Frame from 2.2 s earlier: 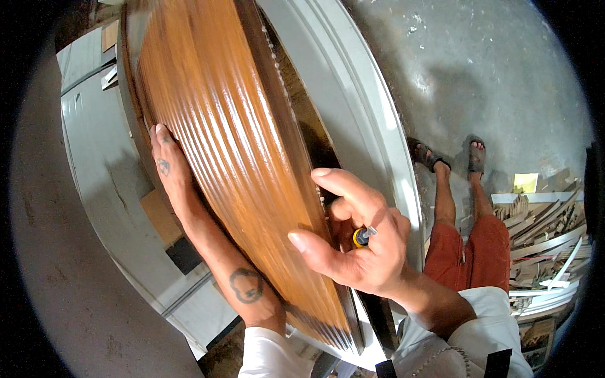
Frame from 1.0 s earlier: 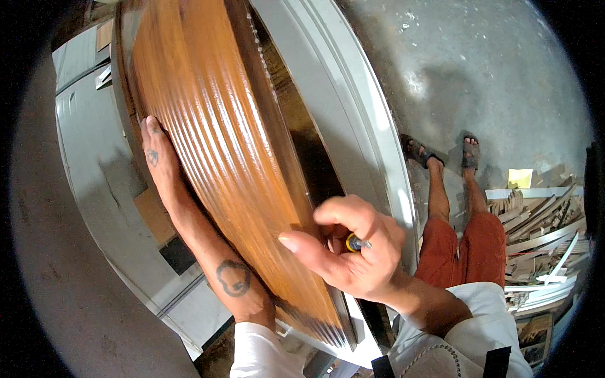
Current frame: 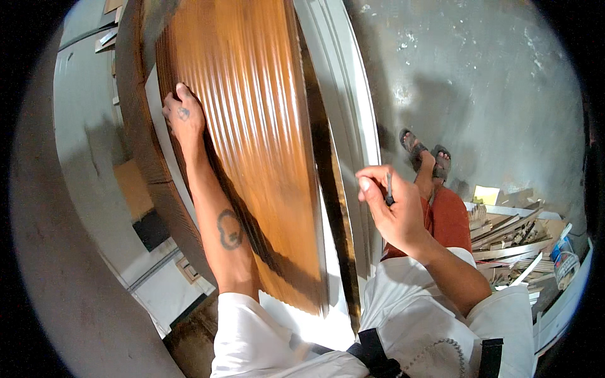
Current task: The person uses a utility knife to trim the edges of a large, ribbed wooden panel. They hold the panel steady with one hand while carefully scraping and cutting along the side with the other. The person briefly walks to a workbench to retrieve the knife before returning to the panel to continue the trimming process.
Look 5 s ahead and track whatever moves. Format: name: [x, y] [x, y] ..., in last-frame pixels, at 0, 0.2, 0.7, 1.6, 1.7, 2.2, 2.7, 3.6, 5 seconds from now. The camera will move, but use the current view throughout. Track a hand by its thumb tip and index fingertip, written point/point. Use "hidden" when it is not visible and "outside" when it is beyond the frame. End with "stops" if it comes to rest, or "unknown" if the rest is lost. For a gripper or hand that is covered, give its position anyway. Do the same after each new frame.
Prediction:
ribbed brown wooden panel: [251, 146] [257, 126] [261, 78] [259, 75] [258, 74] [255, 75] [255, 75] [254, 71] [255, 14]
yellow utility knife: [389, 196] [362, 159] [328, 91] [325, 92] [323, 94] [325, 99] [326, 99] [333, 115] hidden
left hand: [178, 85]/[168, 95] [188, 42]/[177, 49] outside outside outside outside outside outside unknown
right hand: [359, 189]/[360, 177] [320, 153]/[333, 109] [284, 90]/[312, 43] [289, 82]/[310, 59] [290, 83]/[310, 57] [288, 83]/[311, 67] [287, 82]/[311, 66] [286, 103]/[313, 67] [260, 102]/[279, 91]

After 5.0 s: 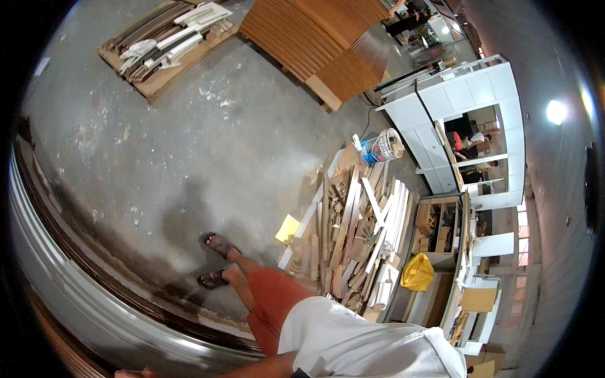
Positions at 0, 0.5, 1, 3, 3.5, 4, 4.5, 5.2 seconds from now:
yellow utility knife: hidden hidden hidden outside outside [162, 377] [171, 376] outside
right hand: outside outside/[109, 377] outside outside outside outside outside outside

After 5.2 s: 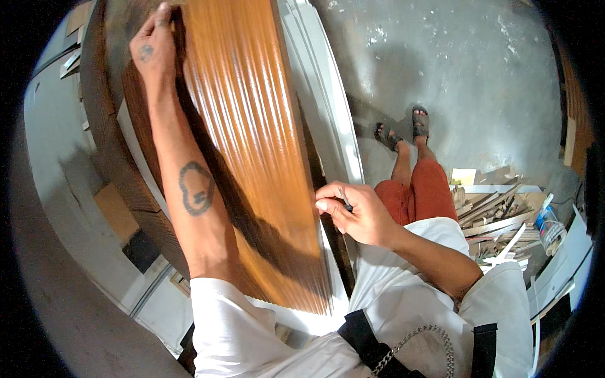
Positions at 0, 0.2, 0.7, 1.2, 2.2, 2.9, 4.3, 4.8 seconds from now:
ribbed brown wooden panel: [246, 151] [233, 144] [214, 103] [201, 61] [212, 82] [208, 92] [213, 99] [213, 102]
yellow utility knife: [347, 205] [344, 207] [338, 45] [304, 15] [295, 24] [301, 21] [302, 32] [298, 30]
left hand: [166, 7]/[167, 10] [170, 6]/[177, 11] [185, 9]/[188, 15] [181, 13]/[187, 26] stops
right hand: [320, 208]/[320, 201] [324, 195]/[325, 197] [301, 22]/[292, 23] outside/[263, 9] outside/[266, 4] outside outside/[273, 7] outside/[279, 6]

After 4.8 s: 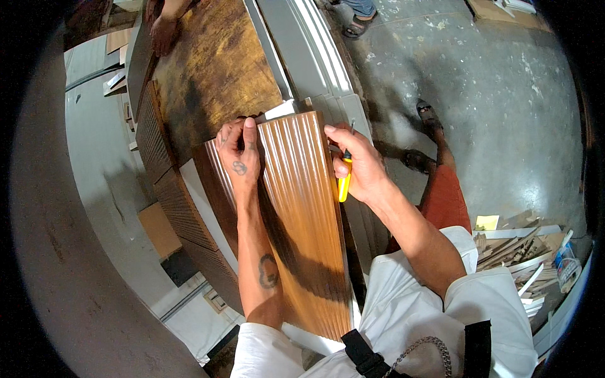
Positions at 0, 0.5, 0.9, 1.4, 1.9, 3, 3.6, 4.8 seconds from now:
yellow utility knife: [346, 168] [344, 169] [343, 166] [342, 165] [345, 163] [345, 132] [367, 137] [346, 167]

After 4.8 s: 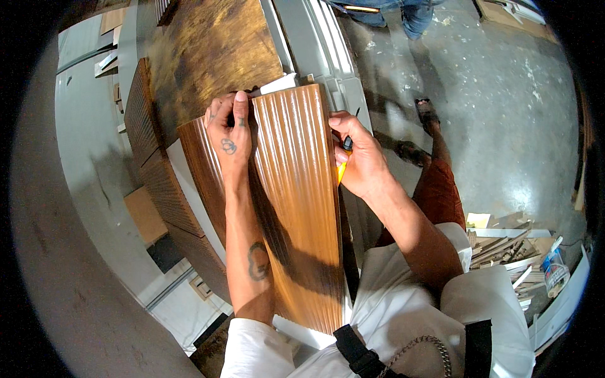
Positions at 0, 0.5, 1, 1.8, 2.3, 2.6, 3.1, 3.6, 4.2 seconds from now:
ribbed brown wooden panel: [279, 197] [279, 197] [279, 197] [279, 199] [275, 201] [275, 203] [272, 208] [274, 210] [256, 214]
yellow utility knife: [346, 151] [345, 150] [343, 153] [347, 162] [369, 155] [371, 157] [361, 143] [399, 154] [372, 138]
left hand: [244, 94]/[245, 99] [241, 96]/[243, 103] [240, 96]/[243, 102] [242, 97]/[245, 103] [241, 97]/[244, 104] [244, 96]/[247, 102] [246, 96]/[247, 101] [244, 98]/[246, 103] [255, 104]/[260, 106]
right hand: [334, 122]/[328, 121] [335, 125]/[332, 123] [335, 130]/[334, 124] [334, 138]/[332, 127] [338, 148]/[331, 146] [340, 159]/[338, 162] [336, 158]/[345, 152] [389, 123]/[387, 142] [316, 112]/[340, 121]

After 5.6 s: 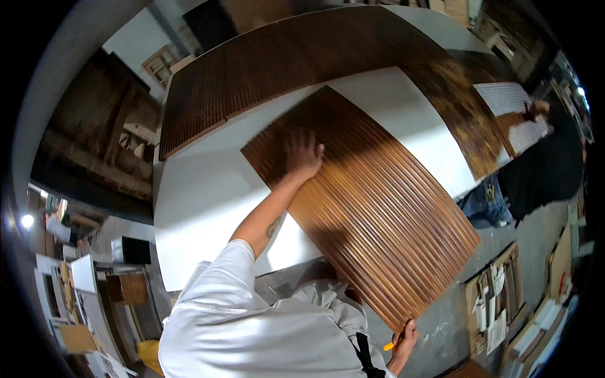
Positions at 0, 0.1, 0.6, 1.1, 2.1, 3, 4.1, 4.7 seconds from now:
ribbed brown wooden panel: [364, 194] [370, 203] [396, 231] [410, 245] [416, 246] [412, 258] [390, 235] [405, 259]
yellow utility knife: [390, 345] [383, 345] [351, 325] [403, 283] [439, 278] [393, 293] [384, 304] [383, 297]
left hand: [320, 147]/[308, 131] [358, 161]/[349, 143] [458, 236]/[452, 227] [461, 238]/[441, 225] [463, 234]/[444, 224] [462, 233]/[446, 218] [466, 231]/[450, 218] [464, 227]/[454, 210]
right hand: [414, 320]/[408, 326] [403, 322]/[395, 332] [354, 307]/[345, 318] [412, 271]/[407, 261] [440, 267]/[433, 269] [394, 287]/[395, 286] [389, 294]/[391, 284] [385, 291]/[386, 292]

